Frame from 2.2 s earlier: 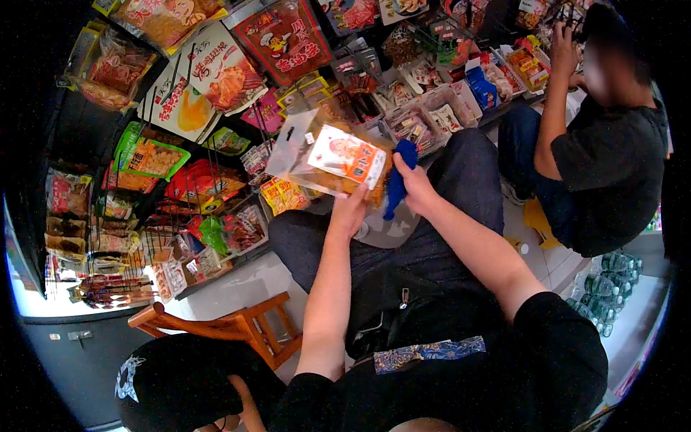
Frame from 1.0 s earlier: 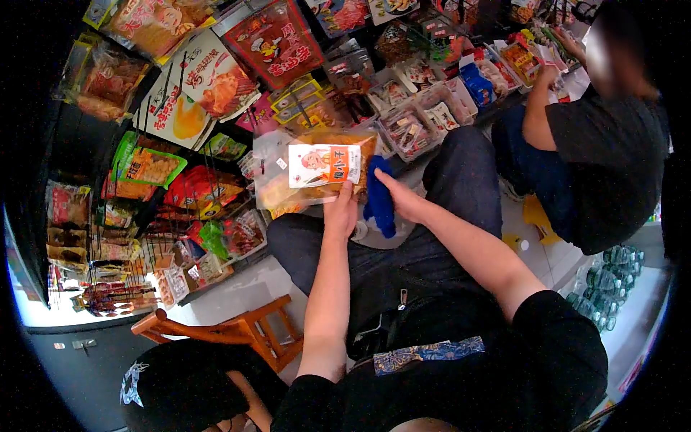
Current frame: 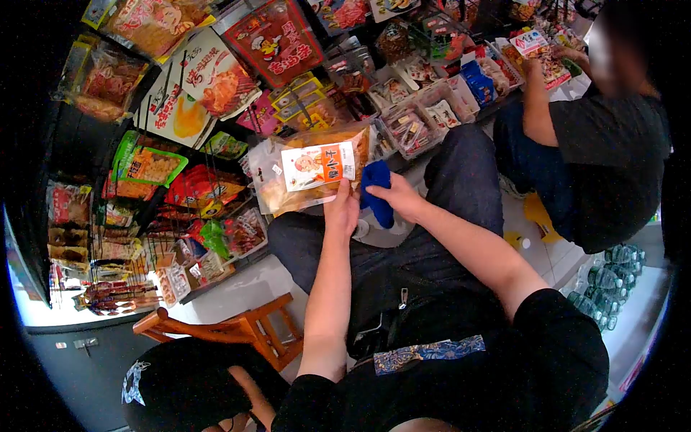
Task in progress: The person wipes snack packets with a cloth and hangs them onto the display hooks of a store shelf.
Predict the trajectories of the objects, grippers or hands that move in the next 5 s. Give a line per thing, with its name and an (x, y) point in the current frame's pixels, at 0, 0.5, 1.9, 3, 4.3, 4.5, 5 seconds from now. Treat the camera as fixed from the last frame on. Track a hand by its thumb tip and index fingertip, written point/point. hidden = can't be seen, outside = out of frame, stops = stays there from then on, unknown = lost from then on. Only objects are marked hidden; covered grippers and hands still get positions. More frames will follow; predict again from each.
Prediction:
clear snack packet with orange and white label: (313, 167) (323, 166) (345, 169) (321, 159) (328, 167) (330, 159) (335, 174)
blue cloth: (377, 191) (386, 181) (401, 194) (355, 182) (353, 164) (347, 186) (353, 162)
left hand: (344, 179)/(339, 167) (354, 181)/(346, 168) (341, 176)/(364, 167) (318, 186)/(341, 165) (323, 181)/(346, 166) (322, 182)/(350, 166) (325, 180)/(354, 167)
right hand: (369, 182)/(366, 183) (380, 166)/(378, 163) (395, 213)/(390, 194) (357, 208)/(359, 174) (349, 188)/(350, 157) (343, 219)/(334, 180) (348, 183)/(351, 150)

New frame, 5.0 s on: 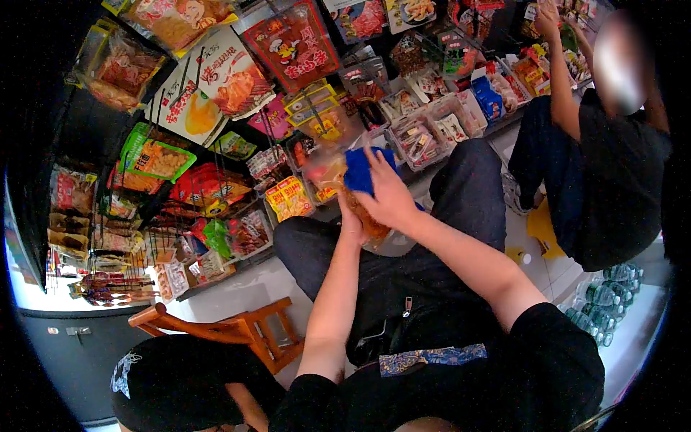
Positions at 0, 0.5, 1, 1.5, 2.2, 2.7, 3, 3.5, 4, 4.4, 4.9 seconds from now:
clear snack packet with orange and white label: (345, 181) (361, 184) (365, 194) (343, 179) (368, 175) (369, 175) (376, 178) (380, 179) (376, 176) (373, 169) (372, 186)
blue cloth: (365, 171) (366, 141) (361, 147) (365, 189) (409, 164) (413, 163) (414, 158) (419, 154) (425, 138) (377, 195) (401, 161)
left hand: (335, 186)/(364, 176) (347, 185)/(374, 176) (342, 185)/(372, 177) (339, 185)/(359, 177) (350, 188)/(363, 182) (354, 188)/(358, 179) (362, 191)/(366, 183) (366, 191)/(368, 182) (359, 189)/(366, 181) (353, 189)/(368, 185) (355, 191)/(367, 190)
right hand: (359, 191)/(364, 158) (358, 160)/(373, 122) (362, 164)/(376, 126) (362, 204)/(370, 170) (396, 171)/(396, 169) (399, 173)/(404, 165) (400, 160)/(404, 156) (405, 154)/(407, 150) (416, 143)/(415, 138) (363, 221)/(357, 184) (404, 137)/(398, 142)

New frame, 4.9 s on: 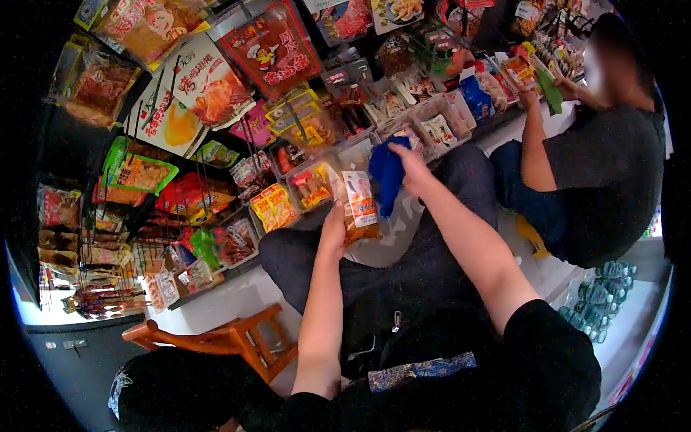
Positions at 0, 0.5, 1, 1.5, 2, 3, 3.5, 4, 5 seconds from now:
clear snack packet with orange and white label: (357, 197) (360, 189) (359, 177) (372, 176) (387, 172) (386, 180) (363, 149) (329, 81) outside
blue cloth: (387, 170) (419, 126) (395, 141) stops
left hand: (339, 202)/(352, 199) (338, 196)/(354, 196) (336, 192)/(353, 192) (353, 192)/(361, 191) (369, 211)/(373, 200) (364, 211)/(374, 210) (322, 172)/(332, 164) (273, 86)/(291, 74) unknown
right hand: (390, 144)/(383, 150) (418, 115)/(421, 118) (380, 154)/(382, 156) (391, 138)/(379, 149) (406, 131)/(397, 139) (408, 138)/(395, 143) (386, 143)/(382, 127) (375, 31)/(366, 24) unknown

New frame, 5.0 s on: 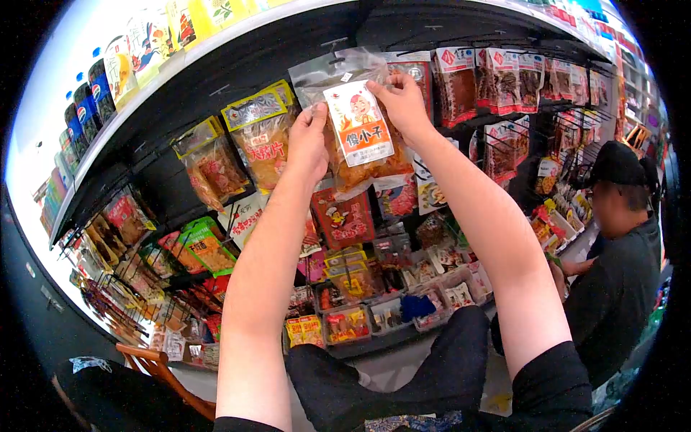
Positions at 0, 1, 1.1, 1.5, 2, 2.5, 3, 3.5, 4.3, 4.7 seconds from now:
clear snack packet with orange and white label: (354, 121) (326, 110) (334, 107) (340, 110) (340, 116) (348, 121) stops
left hand: (322, 105)/(332, 104) (311, 109)/(312, 112) (314, 104)/(313, 109) (330, 125)/(314, 124) (320, 154)/(310, 138) (356, 276)/(357, 272) (394, 387)/(395, 383) (423, 346)/(424, 345) (436, 318)/(436, 318) (411, 336)/(410, 335)
right hand: (371, 85)/(385, 81) (336, 142)/(345, 104) (343, 144)/(349, 106) (350, 144)/(355, 107) (355, 172)/(354, 126) (439, 322)/(441, 310) outside unknown

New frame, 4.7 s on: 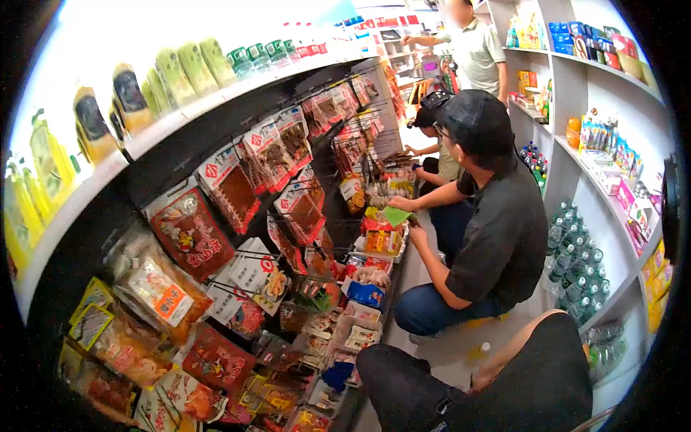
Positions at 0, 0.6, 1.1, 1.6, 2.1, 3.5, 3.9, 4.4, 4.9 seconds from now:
left hand: (357, 398)/(356, 397) (358, 425)/(358, 425) outside outside outside (366, 431)/(364, 431) (347, 428)/(347, 429) (281, 364)/(283, 365) (243, 321)/(233, 323)

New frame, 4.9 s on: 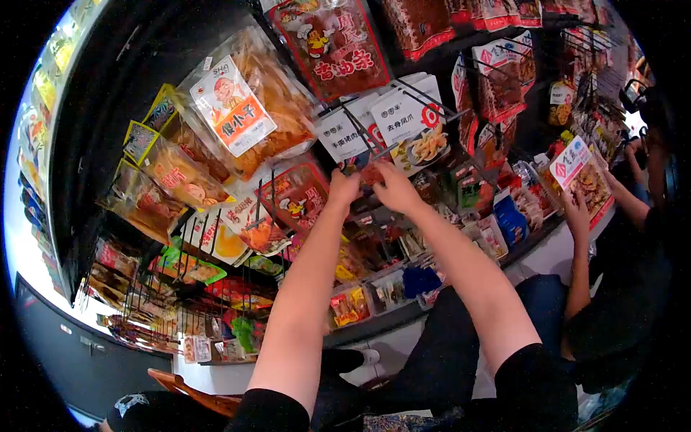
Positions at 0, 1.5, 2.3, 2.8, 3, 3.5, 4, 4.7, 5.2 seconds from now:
red snack packet with cartoon chef: (296, 197) (295, 200) (297, 197) (297, 197) (297, 197) (297, 197) (297, 197) (296, 202) (296, 216)
white and blue pork jerky packet: (349, 141) (353, 152) (350, 144) (358, 150) (351, 149) (354, 150) stops
left hand: (358, 172)/(347, 166) (285, 218)/(280, 213) (358, 180)/(342, 170) (371, 173)/(364, 167) (360, 158)/(343, 153) (362, 158)/(360, 158) (358, 162)/(355, 163) (281, 217)/(280, 212) (284, 228)/(286, 230)
right hand: (377, 184)/(377, 160) (323, 205)/(331, 182) (373, 165)/(384, 148) (379, 169)/(387, 153) (377, 173)/(383, 156) (378, 178)/(388, 160) (378, 188)/(389, 165) (330, 197)/(342, 179) (328, 207)/(334, 201)

